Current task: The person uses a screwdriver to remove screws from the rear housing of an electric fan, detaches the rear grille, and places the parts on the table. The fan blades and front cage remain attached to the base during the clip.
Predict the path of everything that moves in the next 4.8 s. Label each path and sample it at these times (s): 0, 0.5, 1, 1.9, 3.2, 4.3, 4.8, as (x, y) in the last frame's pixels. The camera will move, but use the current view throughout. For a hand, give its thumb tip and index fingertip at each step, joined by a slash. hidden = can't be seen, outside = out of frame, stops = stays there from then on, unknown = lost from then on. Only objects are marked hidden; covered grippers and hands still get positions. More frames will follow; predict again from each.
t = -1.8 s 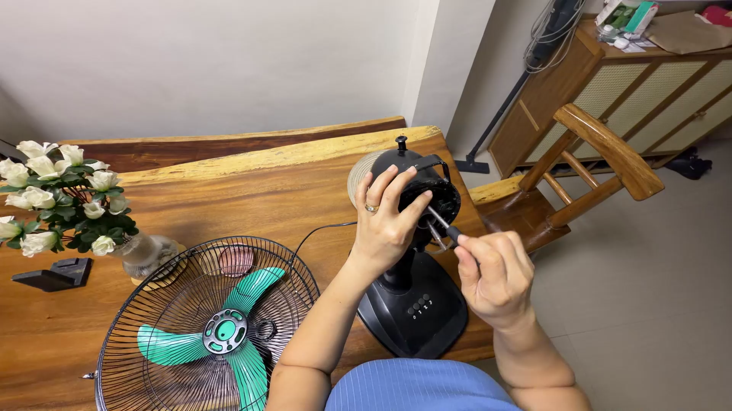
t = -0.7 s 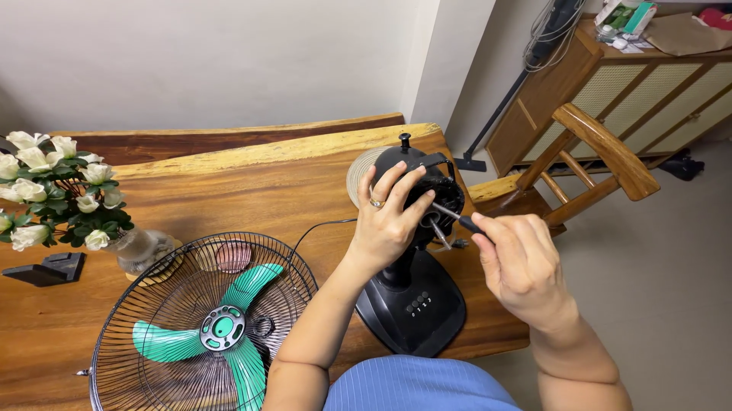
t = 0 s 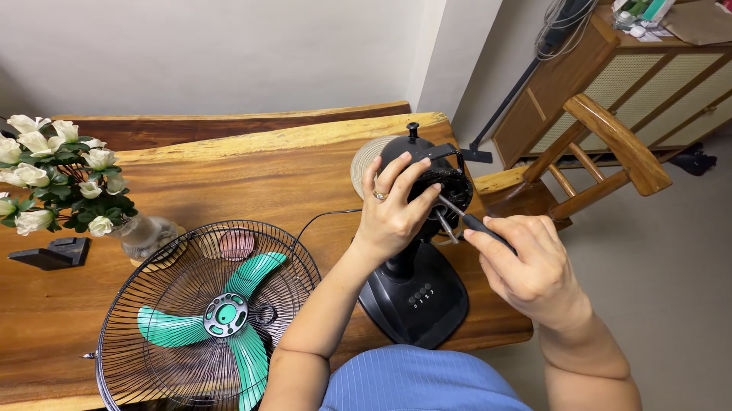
black-handled screwdriver: (472, 223) (475, 229) (502, 218) (493, 205) (340, 253) (325, 239) (354, 253)
black fan body with motor and base: (413, 234) (413, 238) (412, 236) (411, 236) (427, 226) stops
small dark screw: hidden hidden (457, 177) (494, 153) hidden hidden hidden
left hand: (430, 197)/(435, 186) (435, 195)/(428, 193) (436, 199)/(429, 194) (430, 200)/(430, 195) (335, 252)/(334, 251) (319, 259)/(313, 238) (339, 255)/(337, 245)
right hand: (484, 246)/(472, 231) (485, 249)/(475, 237) (509, 226)/(521, 220) (508, 218)/(487, 205) (331, 257)/(336, 251) (318, 249)/(320, 243) (344, 266)/(355, 267)

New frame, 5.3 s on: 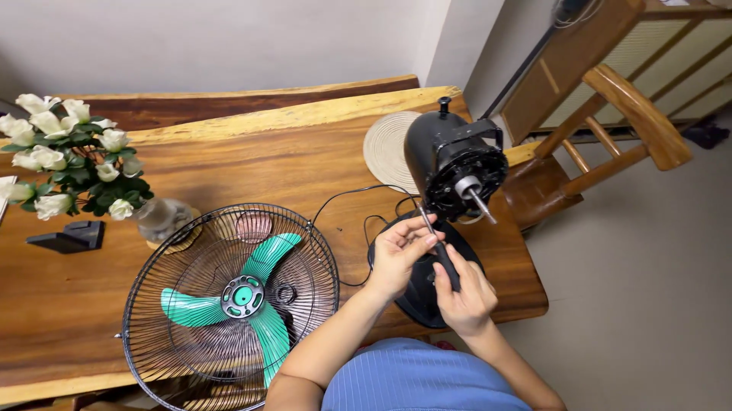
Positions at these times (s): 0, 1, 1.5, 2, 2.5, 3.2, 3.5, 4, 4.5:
black-handled screwdriver: (441, 251) (475, 232) (478, 230) (477, 231) (484, 222) (471, 224) (488, 221) stops
left hand: (430, 238)/(432, 218) (459, 221)/(460, 196) (459, 220)/(461, 197) (458, 221)/(458, 197) (452, 202)/(414, 162) (449, 197)/(425, 132) (452, 196)/(419, 154) (447, 197)/(457, 181) (449, 196)/(459, 181)
right hand: (440, 262)/(452, 247) (477, 244)/(489, 232) (479, 246)/(486, 232) (476, 248)/(480, 233) (482, 232)/(516, 255) (471, 250)/(474, 238) (484, 237)/(504, 230) (489, 235)/(504, 222) (501, 234)/(506, 223)

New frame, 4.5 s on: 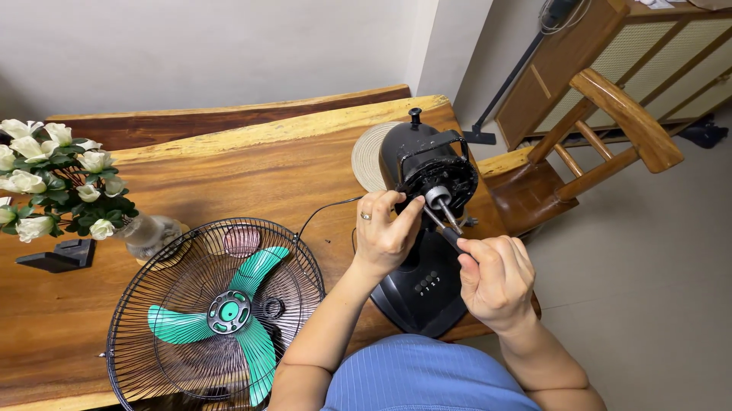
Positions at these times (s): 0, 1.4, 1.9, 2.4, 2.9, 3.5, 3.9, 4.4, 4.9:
right hand: (460, 251)/(465, 239) (456, 245)/(457, 230) (460, 253)/(457, 241) (458, 262)/(460, 245) (458, 257)/(473, 237) (448, 254)/(456, 244) (445, 259)/(452, 249) (447, 252)/(463, 244) (455, 256)/(464, 246)

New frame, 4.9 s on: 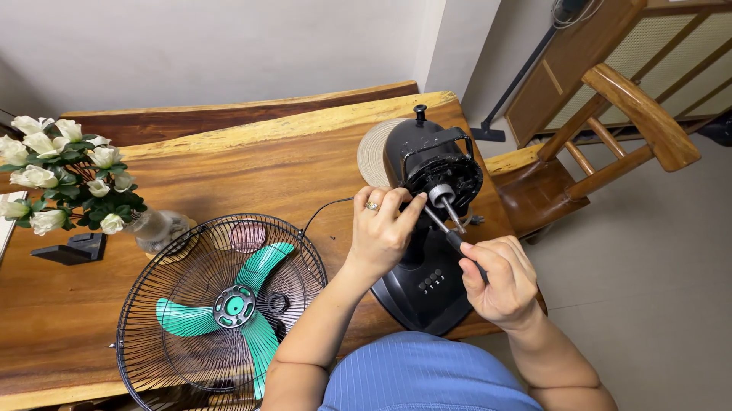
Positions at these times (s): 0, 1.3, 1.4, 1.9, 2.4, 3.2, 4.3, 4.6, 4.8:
black-handled screwdriver: (454, 239) (458, 243) (458, 244) (460, 241) (458, 241) (455, 242) (473, 258) stops
left hand: (413, 210)/(422, 192) (416, 211)/(416, 193) (413, 217)/(417, 194) (422, 206)/(417, 198) (418, 205)/(418, 194) (420, 205)/(420, 194) (422, 211)/(420, 198) (417, 221)/(415, 205) (422, 210)/(420, 198)
right hand: (460, 255)/(470, 244) (468, 255)/(476, 250) (468, 257)/(476, 252) (467, 253)/(477, 247) (459, 258)/(473, 251) (457, 257)/(468, 253) (487, 276)/(503, 269) stops

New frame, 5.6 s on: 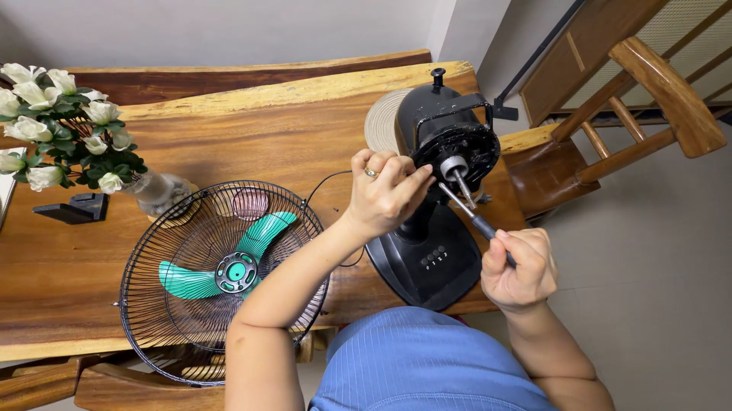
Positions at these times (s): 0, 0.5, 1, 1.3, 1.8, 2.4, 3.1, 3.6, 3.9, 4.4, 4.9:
black-handled screwdriver: (482, 224) (480, 221) (473, 218) (470, 213) (470, 208) (464, 205) (399, 228) (379, 234) (366, 237) (358, 242) (368, 235)
small dark screw: hidden hidden hidden hidden hidden (439, 174) (368, 194) hidden hidden hidden hidden
left hand: (427, 176)/(428, 166) (430, 182)/(432, 173) (435, 174)/(427, 174) (433, 172)/(430, 168) (430, 171)/(432, 163) (431, 170)/(429, 164) (361, 199)/(360, 192) (343, 204)/(343, 207) (347, 212)/(348, 213) (347, 216)/(349, 217) (350, 218)/(350, 211)
right hand: (492, 238)/(507, 233) (492, 234)/(507, 231) (481, 231)/(494, 230) (476, 223)/(489, 221) (478, 228)/(490, 213) (466, 220)/(482, 212) (409, 249)/(411, 230) (379, 225)/(373, 228) (364, 229)/(354, 227) (349, 234)/(342, 230) (360, 235)/(359, 228)

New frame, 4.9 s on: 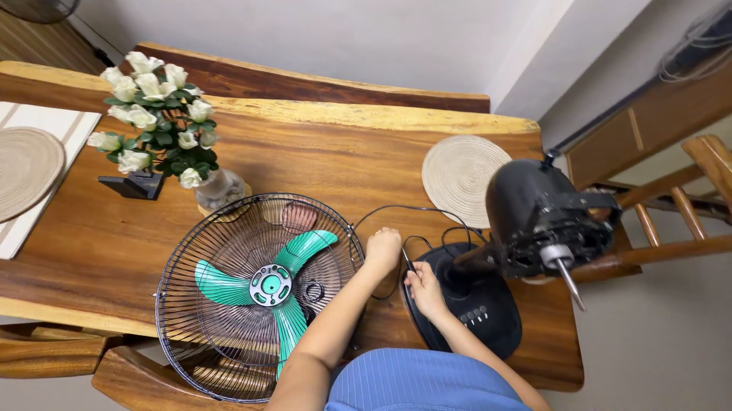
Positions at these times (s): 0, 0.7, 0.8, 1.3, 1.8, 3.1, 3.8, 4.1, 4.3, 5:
black-handled screwdriver: (412, 267) (514, 307) (534, 298) (559, 293) (563, 283) (569, 273) (563, 270) (568, 268) (565, 270) (565, 278)
black fan body with motor and base: (507, 257) (507, 257) (513, 243) (514, 246) (512, 241) (508, 236) stops
left hand: (391, 244)/(391, 237) (494, 264)/(496, 256) (507, 258)/(509, 248) (533, 247)/(523, 238) (536, 243)/(522, 238) (532, 246)/(518, 231) (529, 245)/(515, 229) (533, 246)/(516, 229) (535, 246)/(517, 229) (532, 239)/(519, 230)
right hand: (404, 266)/(403, 259) (511, 309)/(527, 306) (532, 309)/(552, 309) (554, 299)/(572, 301) (556, 290)/(574, 283) (557, 291)/(565, 277) (543, 289)/(562, 276) (559, 286)/(575, 276) (565, 285)/(582, 272) (563, 294)/(577, 282)

